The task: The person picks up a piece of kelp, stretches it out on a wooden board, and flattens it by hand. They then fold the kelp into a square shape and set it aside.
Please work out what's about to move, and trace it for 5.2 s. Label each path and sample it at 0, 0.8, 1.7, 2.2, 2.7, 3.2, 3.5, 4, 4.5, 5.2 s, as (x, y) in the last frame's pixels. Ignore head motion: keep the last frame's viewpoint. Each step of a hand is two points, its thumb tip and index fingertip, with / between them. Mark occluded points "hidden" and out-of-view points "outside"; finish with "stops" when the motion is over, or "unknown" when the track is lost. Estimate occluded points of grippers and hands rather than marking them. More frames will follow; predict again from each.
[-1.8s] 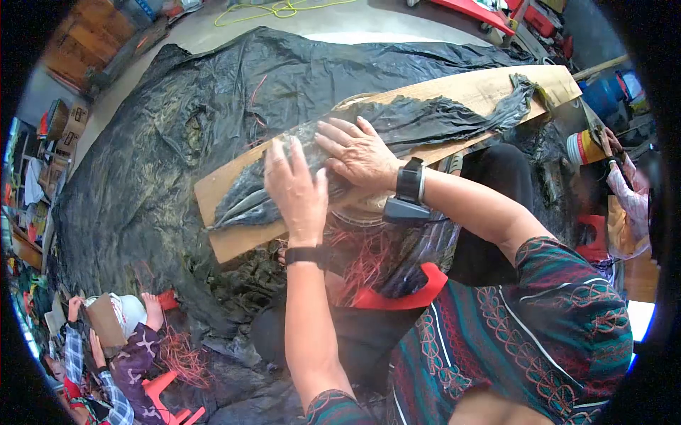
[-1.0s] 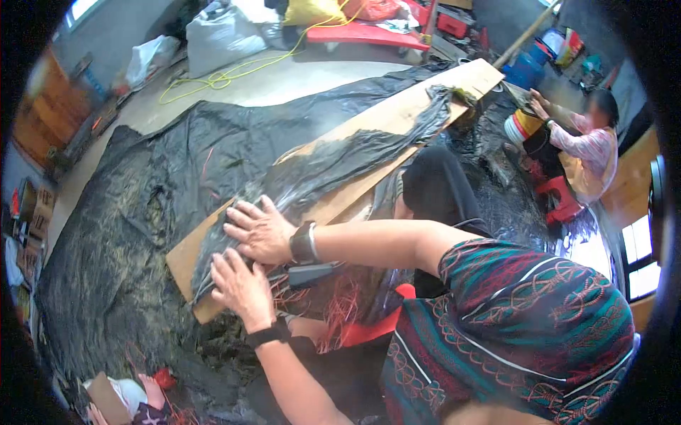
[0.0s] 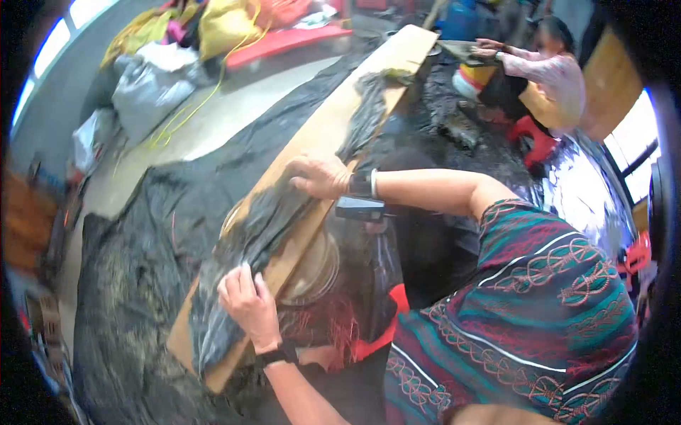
long dark green kelp strip: (275, 212) (311, 142) (338, 140) (304, 172) (279, 219) (270, 210) (276, 204) (263, 224) (252, 243) (267, 223)
left hand: (257, 280)/(246, 267) (265, 246)/(265, 238) (270, 252)/(268, 244) (233, 248)/(224, 229) (200, 277)/(215, 264) (170, 297)/(174, 275) (175, 297)/(176, 273) (174, 318)/(173, 299) (189, 324)/(185, 321) (211, 338)/(215, 328)
right hand: (294, 182)/(290, 167) (351, 85)/(356, 87) (393, 33)/(388, 38) (295, 262)/(272, 248) (326, 166)/(316, 146) (325, 138)/(315, 134) (316, 130)/(312, 131) (319, 131)/(321, 132) (323, 131)/(326, 130) (320, 129)/(321, 129)

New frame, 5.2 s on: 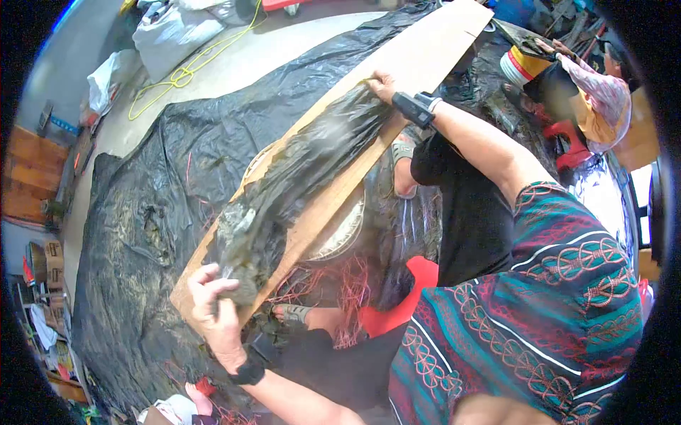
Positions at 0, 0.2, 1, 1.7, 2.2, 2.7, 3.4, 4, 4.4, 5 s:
long dark green kelp strip: (298, 175) (295, 178) (292, 178) (290, 173) (295, 174) (295, 172) (312, 164) (310, 162) (333, 149) (318, 161)
left hand: (225, 298)/(230, 288) (228, 305)/(230, 290) (187, 287)/(176, 273) (184, 286)/(174, 271) (193, 295)/(185, 284) (203, 280)/(201, 277) (198, 284)/(193, 274) (218, 289)/(188, 274) (281, 233)/(274, 211) (379, 145)/(360, 119)
right hand: (365, 81)/(365, 81) (366, 81)/(366, 82) (330, 129)/(327, 119) (320, 118)/(316, 113) (349, 187)/(350, 176) (320, 225)/(320, 216) (318, 219)/(317, 210) (317, 207)/(316, 200) (363, 71)/(361, 71) (351, 114)/(354, 115)

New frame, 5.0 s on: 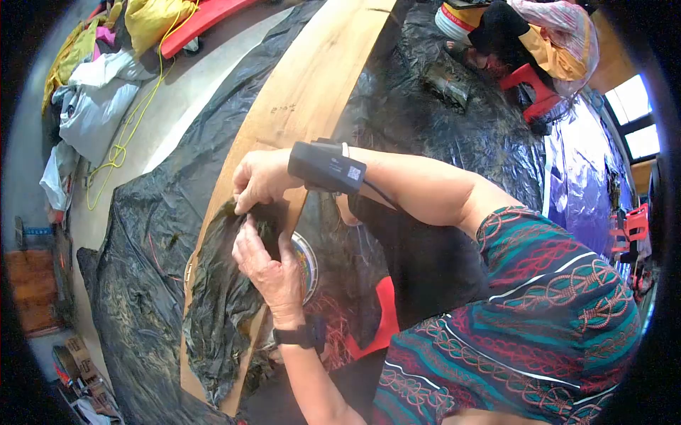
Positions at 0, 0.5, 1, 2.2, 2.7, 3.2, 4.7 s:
long dark green kelp strip: (223, 287) (222, 286) (219, 301) (240, 255) (245, 251) (246, 236) (221, 243)
left hand: (280, 236)/(248, 219) (272, 252)/(272, 243) (260, 251)/(241, 242) (231, 338)/(202, 333) (238, 326)/(202, 327) (241, 324)/(201, 330) outside
right hand: (239, 213)/(247, 207) (211, 181)/(222, 181) (209, 222)/(221, 220) (261, 158)/(253, 144) (270, 131)/(258, 125) (278, 114)/(278, 103) (287, 252)/(261, 249)

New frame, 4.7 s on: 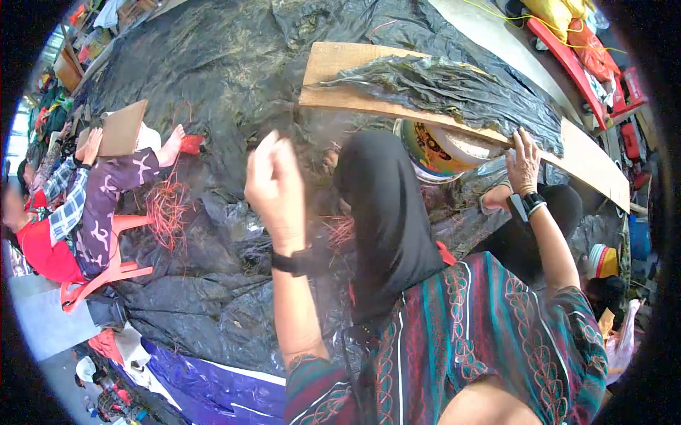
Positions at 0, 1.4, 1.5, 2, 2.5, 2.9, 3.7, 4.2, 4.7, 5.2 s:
wide ruffled olive kelp sheet: hidden (249, 70) (260, 55) (299, 49) (385, 32) (600, 135) (580, 158) (544, 161) (523, 116) (467, 156)
left hand: (282, 146)/(274, 138) (76, 60)/(115, 19) (91, 35)/(130, 3) outside unknown
right hand: (508, 152)/(516, 131) (503, 153)/(513, 130) (503, 152)/(513, 130) (502, 150)/(512, 130) (502, 149)/(511, 130) (513, 200)/(553, 123) (594, 153)/(583, 138) (594, 149)/(586, 137) (565, 137)/(551, 132) (527, 160)/(520, 174)

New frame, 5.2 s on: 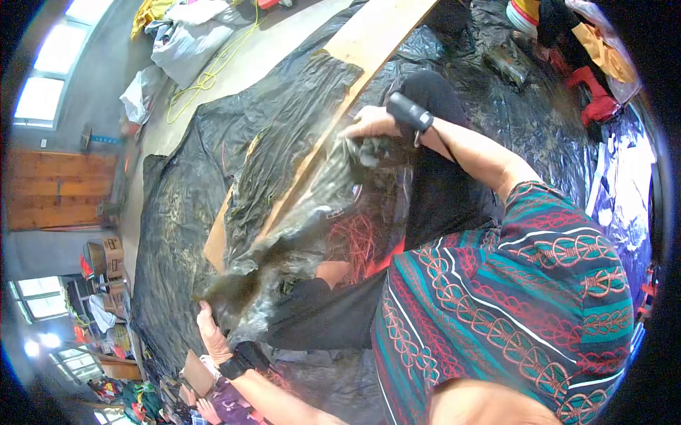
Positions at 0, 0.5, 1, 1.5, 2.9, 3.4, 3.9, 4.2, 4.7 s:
wide ruffled olive kelp sheet: (298, 228) (311, 272) (297, 250) (274, 237) (247, 246) (279, 120) (254, 182) (247, 191) (252, 177)
left hand: (198, 302)/(215, 301) (268, 268)/(267, 271) (264, 258)/(263, 255) (239, 265)/(241, 252) (161, 335)/(135, 351) (202, 250)/(217, 237) (232, 238)/(235, 247) (225, 239)/(229, 237) (238, 248)/(248, 252)
right hand: (341, 138)/(361, 140) (279, 260)/(267, 246) (267, 227)/(264, 221) (289, 215)/(268, 189) (384, 138)/(380, 151) outside (258, 156)/(240, 157) (256, 192)/(236, 193) (251, 207)/(225, 208)

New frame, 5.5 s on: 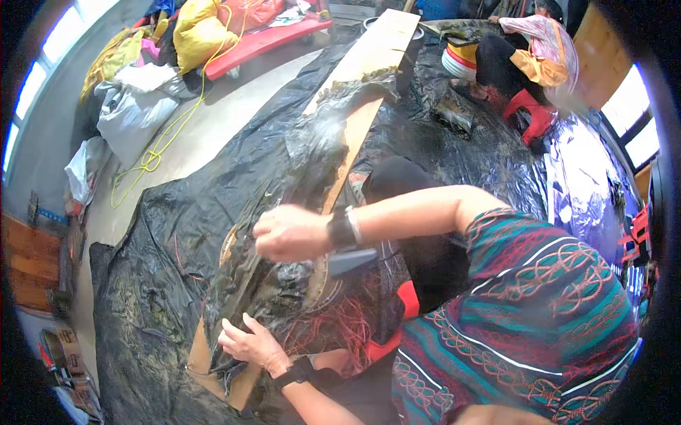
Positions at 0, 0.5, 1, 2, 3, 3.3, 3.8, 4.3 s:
wide ruffled olive kelp sheet: (287, 212) (288, 201) (284, 200) (272, 224) (300, 171) (300, 174) (293, 171) (266, 226)
left hand: (241, 316)/(226, 320) (290, 251)/(283, 227) (297, 251)/(283, 225) (298, 249)/(282, 225) (300, 253)/(282, 228) (299, 255)/(282, 230) (295, 251)/(279, 227) (226, 263)/(236, 253)
right hand: (273, 255)/(277, 248) (298, 165)/(292, 163) (278, 159)/(278, 155) (275, 209)/(273, 207) (304, 103)/(310, 94) (354, 98)/(368, 94) (296, 103)/(302, 95) (278, 240)/(276, 233)

